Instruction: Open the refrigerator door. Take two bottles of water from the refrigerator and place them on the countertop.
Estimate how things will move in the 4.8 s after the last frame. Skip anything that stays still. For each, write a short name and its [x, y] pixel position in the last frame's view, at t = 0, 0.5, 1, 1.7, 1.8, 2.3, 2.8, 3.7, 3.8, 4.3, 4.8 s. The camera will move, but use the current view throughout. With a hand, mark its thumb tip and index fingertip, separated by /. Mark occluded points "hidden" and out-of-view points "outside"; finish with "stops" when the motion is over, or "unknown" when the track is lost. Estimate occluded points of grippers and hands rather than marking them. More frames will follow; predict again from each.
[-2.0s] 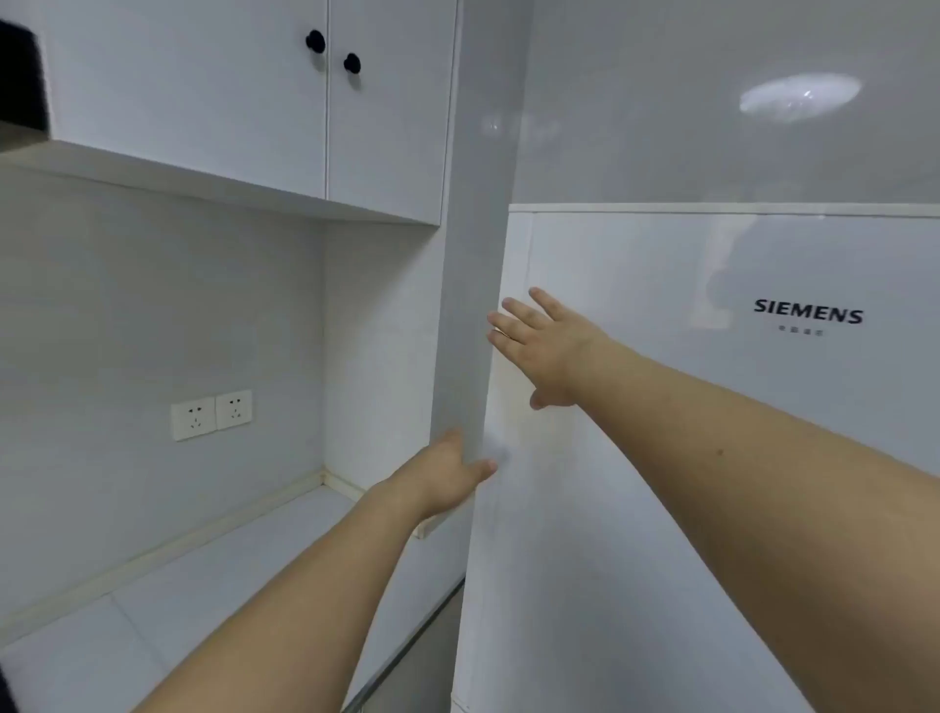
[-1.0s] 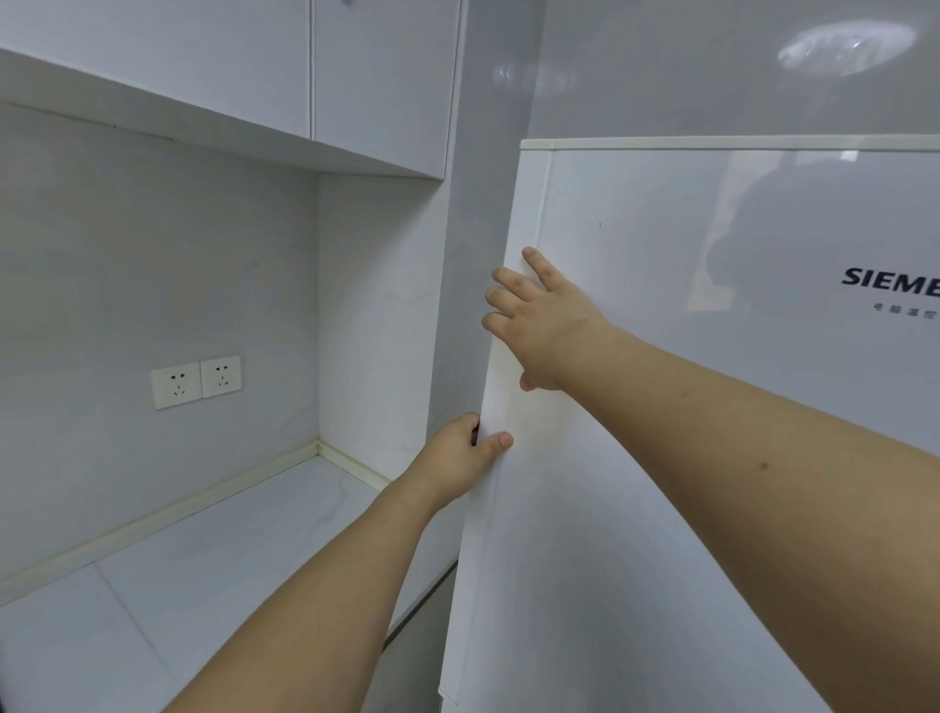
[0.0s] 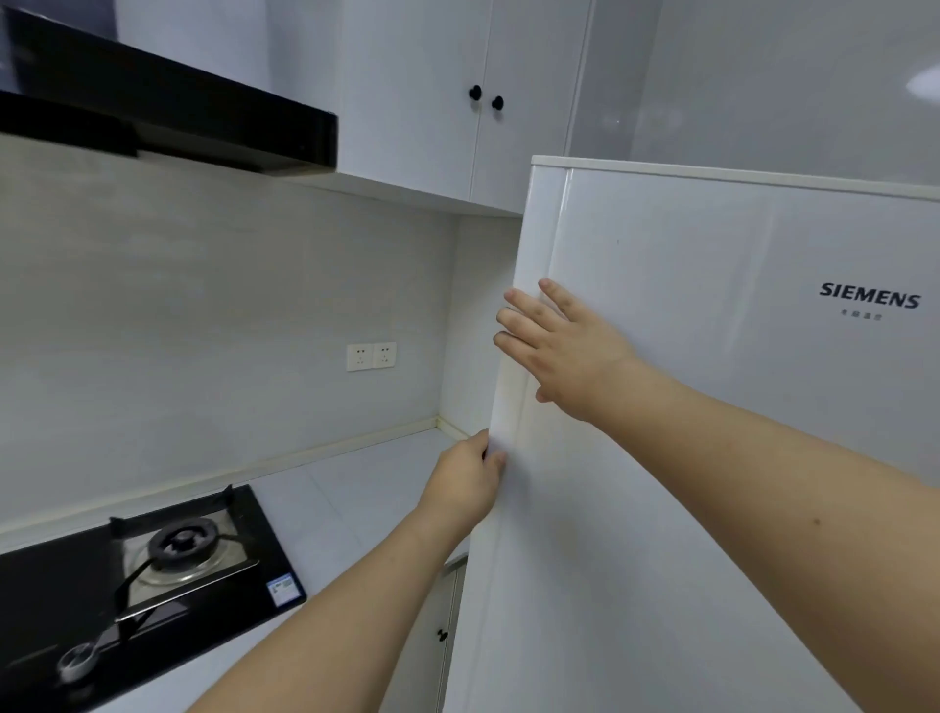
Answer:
white refrigerator door: [749, 522] [808, 644] outside hidden hidden hidden hidden outside outside [872, 579] [872, 579]
left hand: [496, 447]/[503, 459] [484, 525]/[484, 545] outside unknown
right hand: [530, 373]/[494, 318] [554, 419]/[509, 358] [720, 588]/[628, 488] unknown

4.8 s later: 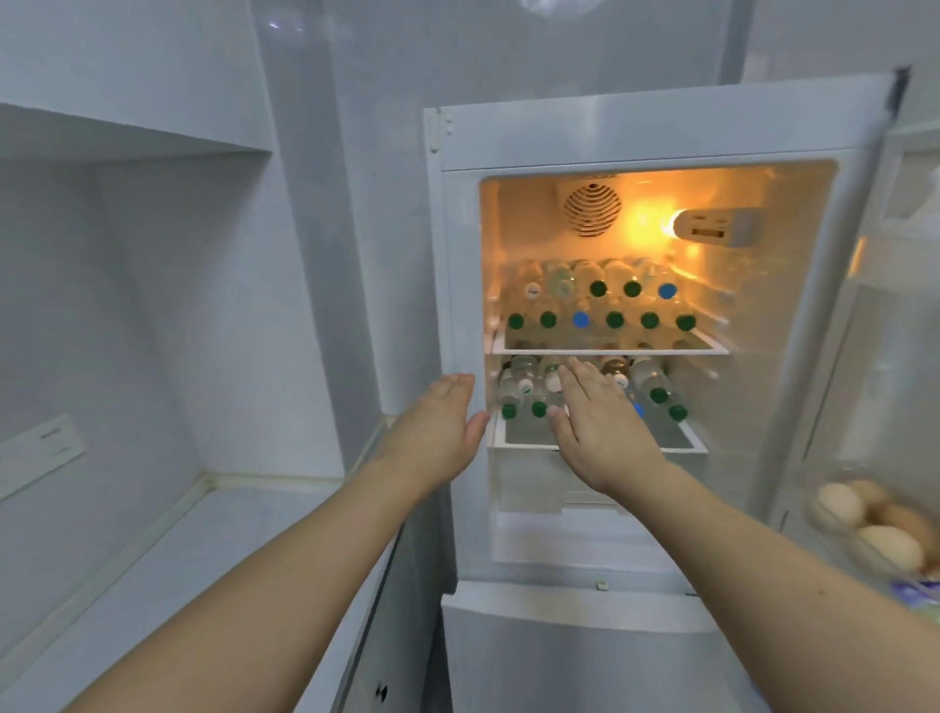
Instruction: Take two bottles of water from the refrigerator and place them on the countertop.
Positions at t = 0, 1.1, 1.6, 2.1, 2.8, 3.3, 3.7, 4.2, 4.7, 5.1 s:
white-capped water bottle with red label: [530, 279] [531, 274] [531, 274] [533, 280] [470, 400] [326, 557] outside hidden hidden hidden
light blue water bottle: [558, 279] [558, 273] [558, 274] [562, 280] [548, 404] [414, 549] [314, 661] outside hidden hidden
left hand: [484, 407]/[473, 372] [532, 289]/[525, 288] [529, 291]/[529, 296] [537, 297]/[537, 297] [467, 337]/[449, 350] [326, 491]/[295, 502] [176, 666]/[129, 700] unknown
right hand: [553, 401]/[561, 364] [564, 292]/[559, 273] [559, 286]/[559, 276] [564, 283]/[564, 255] [532, 332]/[555, 329] [403, 506]/[416, 488] [288, 632]/[296, 604] outside unknown

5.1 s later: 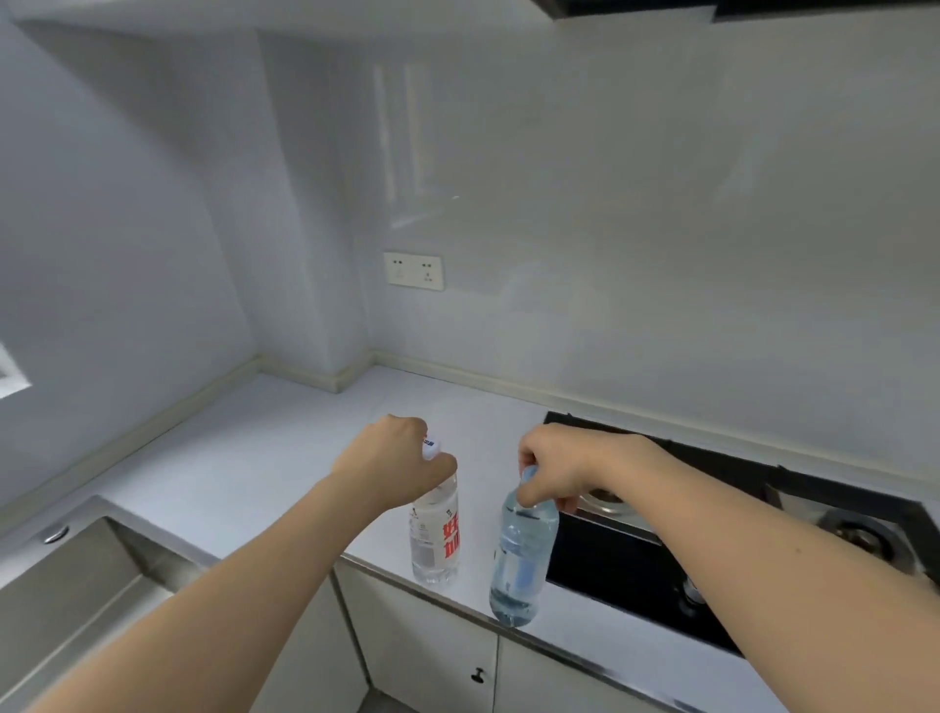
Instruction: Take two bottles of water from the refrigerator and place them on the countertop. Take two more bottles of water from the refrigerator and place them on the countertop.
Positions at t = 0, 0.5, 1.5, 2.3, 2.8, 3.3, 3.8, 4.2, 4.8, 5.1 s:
white-capped water bottle with red label: [433, 519] [351, 426] [235, 380] [234, 368] [240, 369] [226, 361] [226, 361] [226, 361] hidden hidden
light blue water bottle: [523, 551] [425, 413] [266, 353] [245, 344] [246, 345] [246, 344] [246, 344] [246, 344] hidden hidden
left hand: [439, 451]/[404, 452] [341, 365]/[317, 368] [217, 333]/[205, 334] [210, 327]/[207, 327] [214, 327]/[212, 322] [235, 336]/[231, 327] [320, 366]/[324, 361] [398, 370]/[405, 354] [670, 433]/[688, 397] outside
right hand: [520, 500]/[529, 480] [422, 381]/[430, 373] [255, 332]/[261, 325] [236, 319]/[233, 316] [238, 324]/[233, 308] [274, 360]/[281, 348] [348, 370]/[356, 356] [426, 388]/[437, 373] [717, 484]/[749, 455] outside

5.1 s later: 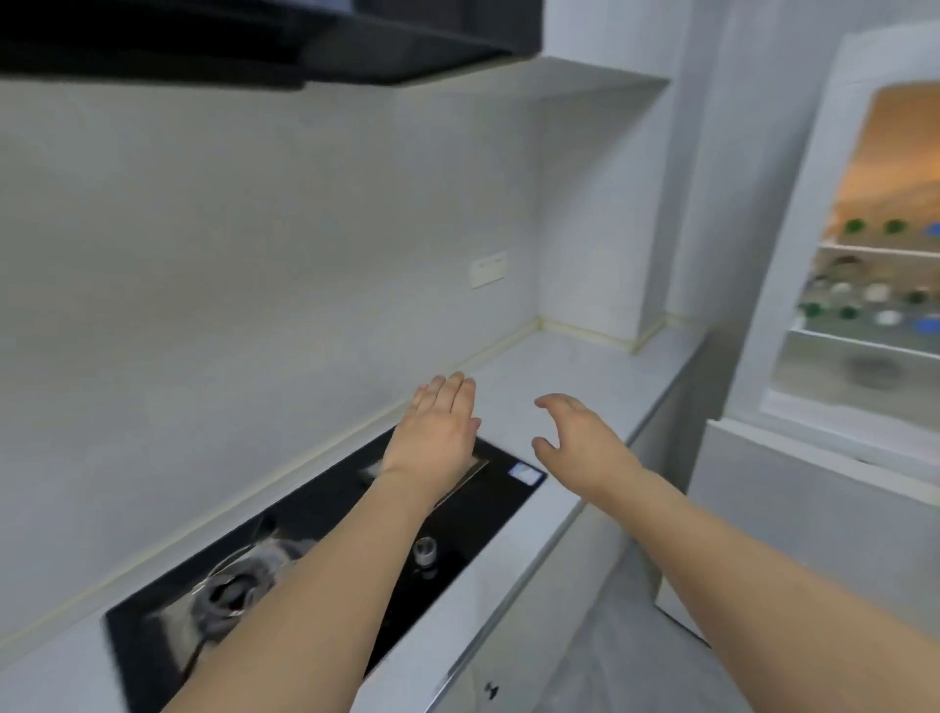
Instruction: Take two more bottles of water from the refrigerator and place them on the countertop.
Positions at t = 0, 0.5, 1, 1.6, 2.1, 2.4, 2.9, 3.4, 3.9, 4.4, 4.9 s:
green-capped water bottle: hidden outside outside outside outside outside outside outside outside outside [861, 230]
left hand: [476, 411]/[469, 368] [687, 347]/[687, 317] [818, 300]/[827, 273] [939, 238]/outside outside outside outside outside outside outside [885, 175]/[861, 183]
right hand: [538, 432]/[538, 394] [738, 369]/[744, 342] [884, 321]/[897, 300] outside outside outside outside outside outside outside outside

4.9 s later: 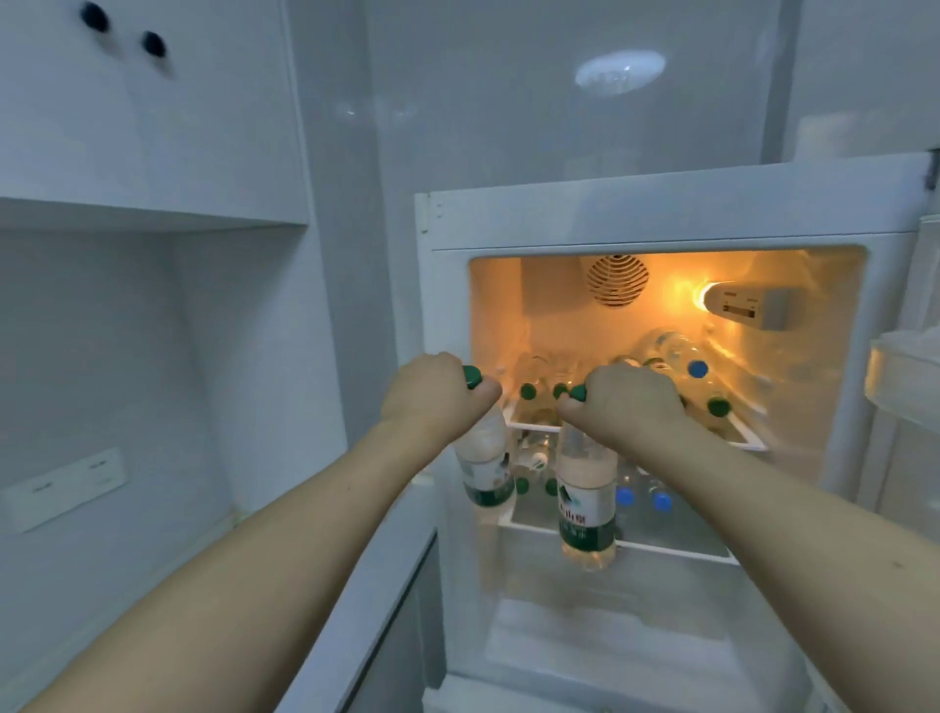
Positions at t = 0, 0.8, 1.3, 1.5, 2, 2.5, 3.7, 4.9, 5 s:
green-capped water bottle: [483, 448] outside hidden hidden hidden hidden hidden hidden hidden
green-capped water bottle: [586, 485] outside hidden hidden hidden hidden hidden hidden hidden
left hand: [484, 377]/[451, 395] outside unknown
right hand: [561, 389]/[603, 410] outside unknown

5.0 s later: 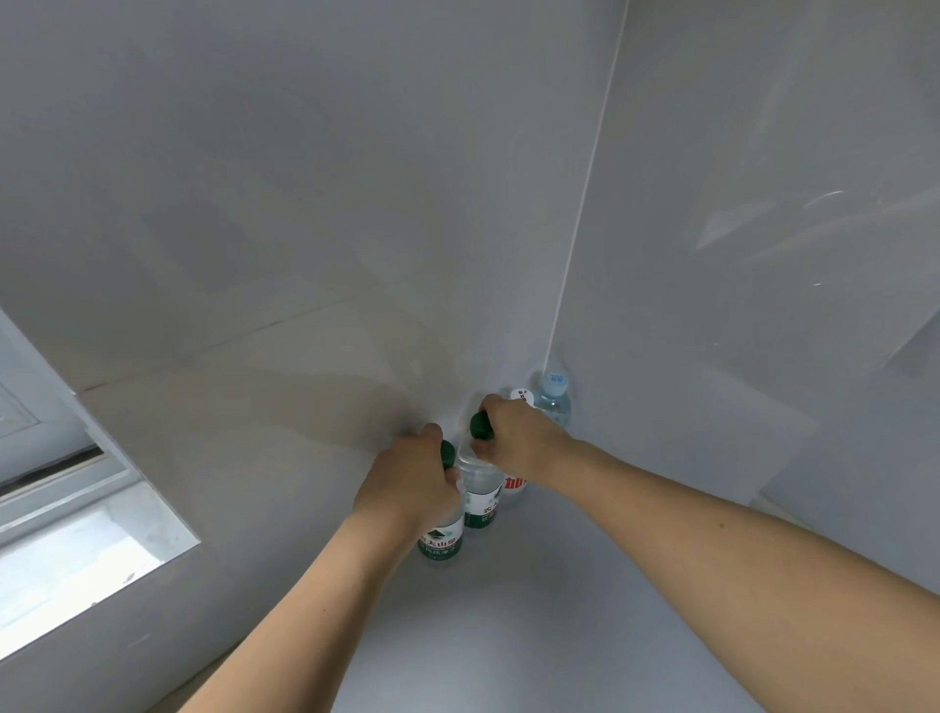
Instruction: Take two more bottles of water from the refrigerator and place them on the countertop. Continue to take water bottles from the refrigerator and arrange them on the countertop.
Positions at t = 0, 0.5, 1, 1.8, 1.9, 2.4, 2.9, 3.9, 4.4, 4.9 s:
green-capped water bottle: [442, 512] [441, 510] [419, 484] [419, 484] [419, 484] hidden hidden hidden hidden hidden
green-capped water bottle: [479, 479] [481, 480] [528, 523] [636, 623] [636, 623] hidden hidden hidden hidden hidden
left hand: [448, 459]/[437, 454] [448, 458]/[432, 457] [555, 455]/[540, 394] outside outside unknown
right hand: [476, 439]/[487, 431] [481, 443]/[484, 425] [602, 496]/[615, 433] outside outside unknown

